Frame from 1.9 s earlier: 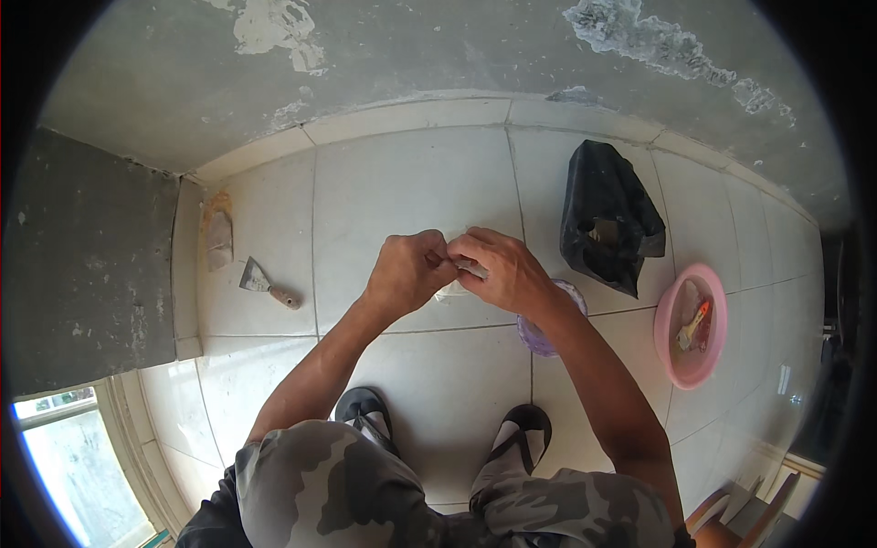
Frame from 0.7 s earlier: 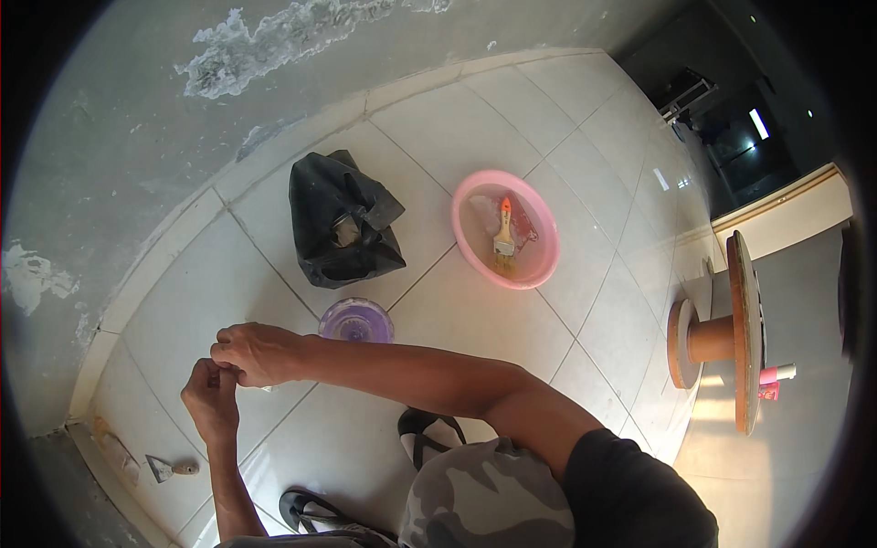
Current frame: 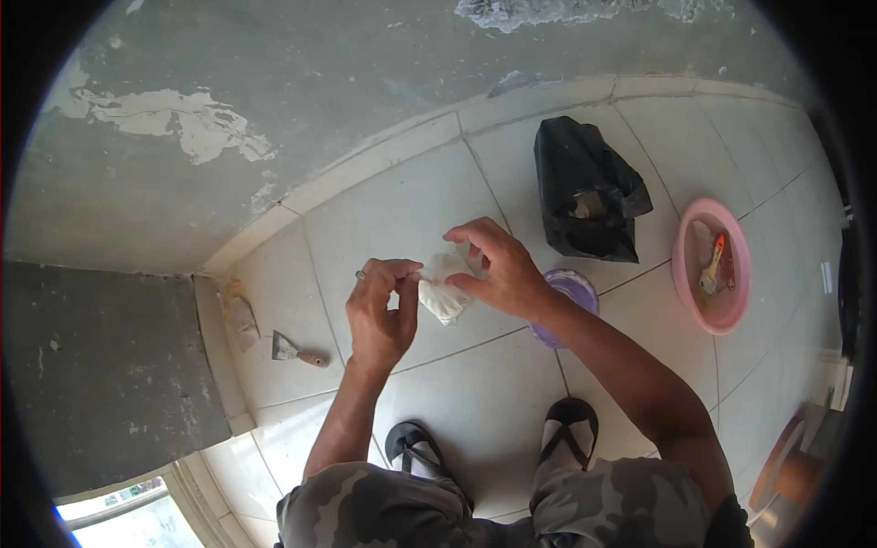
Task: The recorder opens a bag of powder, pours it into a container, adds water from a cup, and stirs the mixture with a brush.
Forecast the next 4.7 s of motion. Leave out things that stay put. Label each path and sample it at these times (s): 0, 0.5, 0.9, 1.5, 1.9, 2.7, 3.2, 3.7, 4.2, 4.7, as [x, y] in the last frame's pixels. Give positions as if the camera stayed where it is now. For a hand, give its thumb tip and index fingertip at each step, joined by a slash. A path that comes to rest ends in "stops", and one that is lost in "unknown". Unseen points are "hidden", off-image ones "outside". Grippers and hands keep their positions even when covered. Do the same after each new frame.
clear plastic bag of white powder: [445, 285] [421, 273] [423, 284] [448, 307] [442, 303] [430, 307] [438, 301] [440, 299] [435, 290] [436, 278]
left hand: [411, 275]/[413, 269] [353, 257]/[357, 248] [334, 270]/[341, 257] [350, 289]/[359, 281] [360, 295]/[368, 286] [407, 284]/[407, 277] [422, 279]/[430, 272] [428, 267]/[434, 246] [411, 265]/[415, 264] [407, 264]/[404, 259]
right hand: [459, 278]/[452, 243] [478, 254]/[469, 229] [427, 292]/[423, 228] [445, 289]/[437, 243] [429, 325]/[413, 258] [454, 311]/[444, 278] [446, 307]/[454, 290] [451, 281]/[458, 275] [467, 290]/[472, 283] [461, 272]/[474, 267]

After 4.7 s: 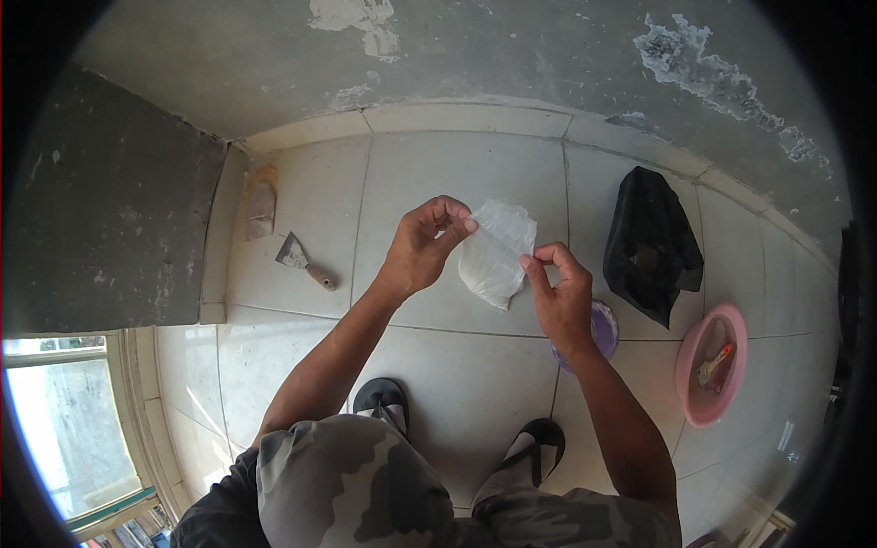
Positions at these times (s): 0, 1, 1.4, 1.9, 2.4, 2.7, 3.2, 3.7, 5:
clear plastic bag of white powder: [495, 253] [495, 257] [550, 266] [647, 400] [594, 427] [595, 428] [599, 433] [603, 430] [607, 424]
left hand: [475, 227]/[471, 222] [465, 210]/[468, 210] [453, 192]/[497, 191] [613, 452]/[629, 401] [584, 452]/[589, 443] [587, 452]/[590, 452] [597, 448]/[595, 458] [604, 446]/[599, 451] [608, 440]/[592, 455]
right hand: [522, 260]/[534, 261] [516, 255]/[531, 261] [601, 263]/[605, 276] [695, 385]/[689, 403] [634, 380]/[633, 393] [628, 369]/[627, 382] [625, 357]/[628, 376] [623, 352]/[628, 368] [623, 341]/[630, 357]

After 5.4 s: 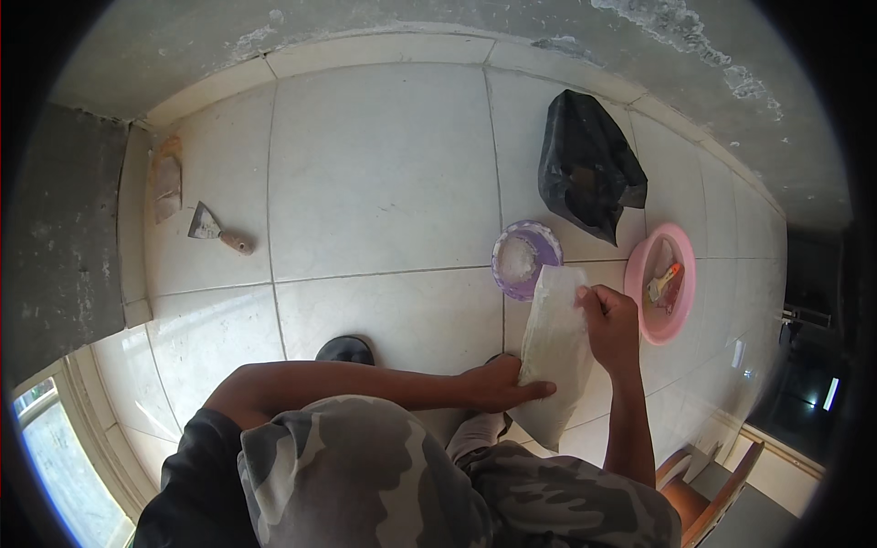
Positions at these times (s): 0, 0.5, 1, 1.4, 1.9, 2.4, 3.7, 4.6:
clear plastic bag of white powder: [555, 353] [555, 351] [568, 333] [563, 336] [566, 335] [590, 315] [542, 310] [614, 286]
black plastic bag: [588, 166] [588, 166] [588, 166] [588, 166] [588, 166] [588, 166] [614, 159] [673, 166]
left hand: [552, 388]/[543, 381] [538, 391]/[542, 347] [550, 324]/[559, 288] [570, 310]/[576, 304] [571, 318]/[572, 316] [586, 318]/[592, 317] [590, 137]/[589, 132] [645, 175]/[682, 179]
right hand: [581, 293]/[580, 310] [596, 358]/[597, 369] [602, 355]/[600, 363] [587, 356]/[586, 352] [592, 359]/[595, 351] [589, 335]/[604, 319] [566, 334]/[567, 302] [651, 293]/[643, 291]

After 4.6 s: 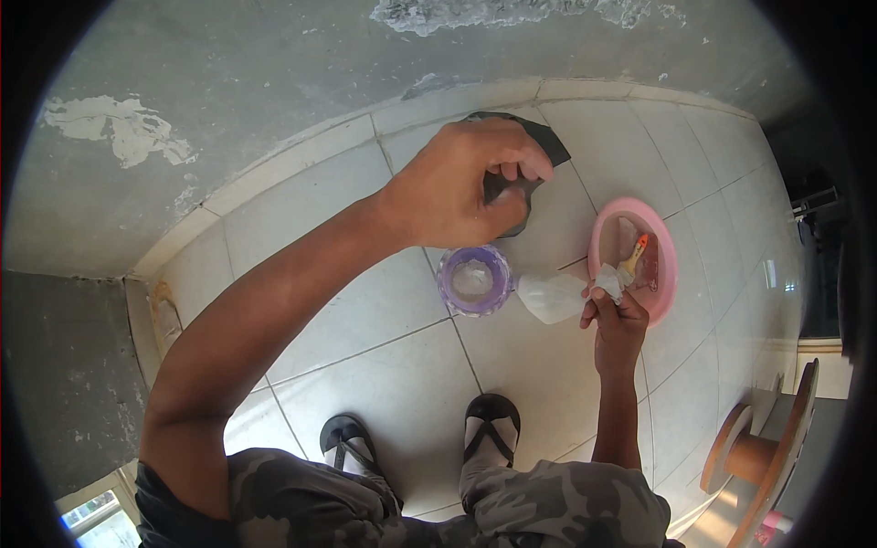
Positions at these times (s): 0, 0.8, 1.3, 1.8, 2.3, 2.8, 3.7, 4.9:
clear plastic bag of white powder: [559, 296] [559, 284] [578, 140] [502, 101] [491, 95] stops
black plastic bag: [521, 164] [487, 176] [466, 184] [469, 178] [481, 177] [467, 185] stops
left hand: [498, 190]/[543, 168] [492, 224]/[484, 231] [443, 236]/[426, 239] [462, 249]/[436, 183] [449, 208]/[448, 169] [442, 210]/[434, 160] [416, 273]/[409, 276] [471, 277]/[466, 248]
right hand: [595, 289]/[588, 290] [600, 260]/[592, 258] [622, 77]/[608, 79] [515, 62]/[511, 66] [496, 55]/[497, 52] [539, 84]/[549, 59] [650, 309]/[635, 314] [658, 295]/[659, 283]

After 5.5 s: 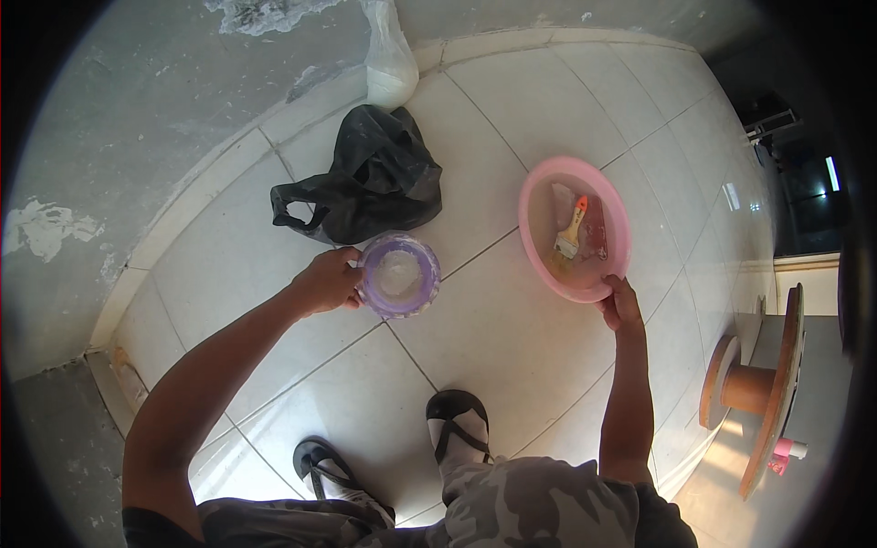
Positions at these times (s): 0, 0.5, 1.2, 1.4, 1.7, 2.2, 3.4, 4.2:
pink plastic basin: [574, 229] [564, 237] [559, 239] [563, 240] [560, 260] [550, 292] [535, 299] [535, 299]
left hand: [366, 273]/[365, 267] [372, 277]/[372, 267] [516, 265]/[500, 259] [521, 265]/[516, 264] [508, 285]/[505, 286] [491, 334]/[487, 331] [381, 298]/[343, 289] [152, 313]/[148, 324]
right hand: [605, 276]/[602, 261] [584, 292]/[576, 282] [611, 218]/[601, 217] [608, 228]/[601, 215] [609, 254]/[603, 235] [607, 277]/[601, 257] [626, 251]/[636, 225] [500, 254]/[502, 232]

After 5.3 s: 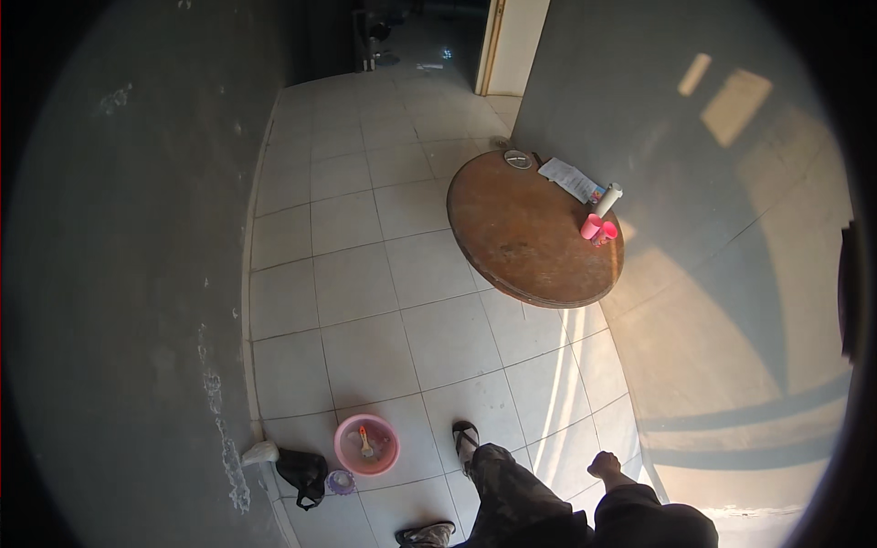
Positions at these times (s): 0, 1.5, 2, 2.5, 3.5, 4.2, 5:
pink plastic cup: [591, 227] [591, 227] [576, 226] [453, 341] [357, 446] [353, 438] [347, 447]
left hand: outside [348, 473]/[338, 468] [376, 500]/[363, 492] [462, 413]/[415, 392] [366, 506]/[353, 503] [346, 517]/[339, 514] [342, 522]/[335, 519]
right hand: [589, 467]/[593, 463] [590, 246]/[599, 242] [577, 244]/[577, 241] [472, 366]/[467, 347] [370, 438]/[348, 439] [361, 431]/[343, 437] [357, 446]/[338, 444]

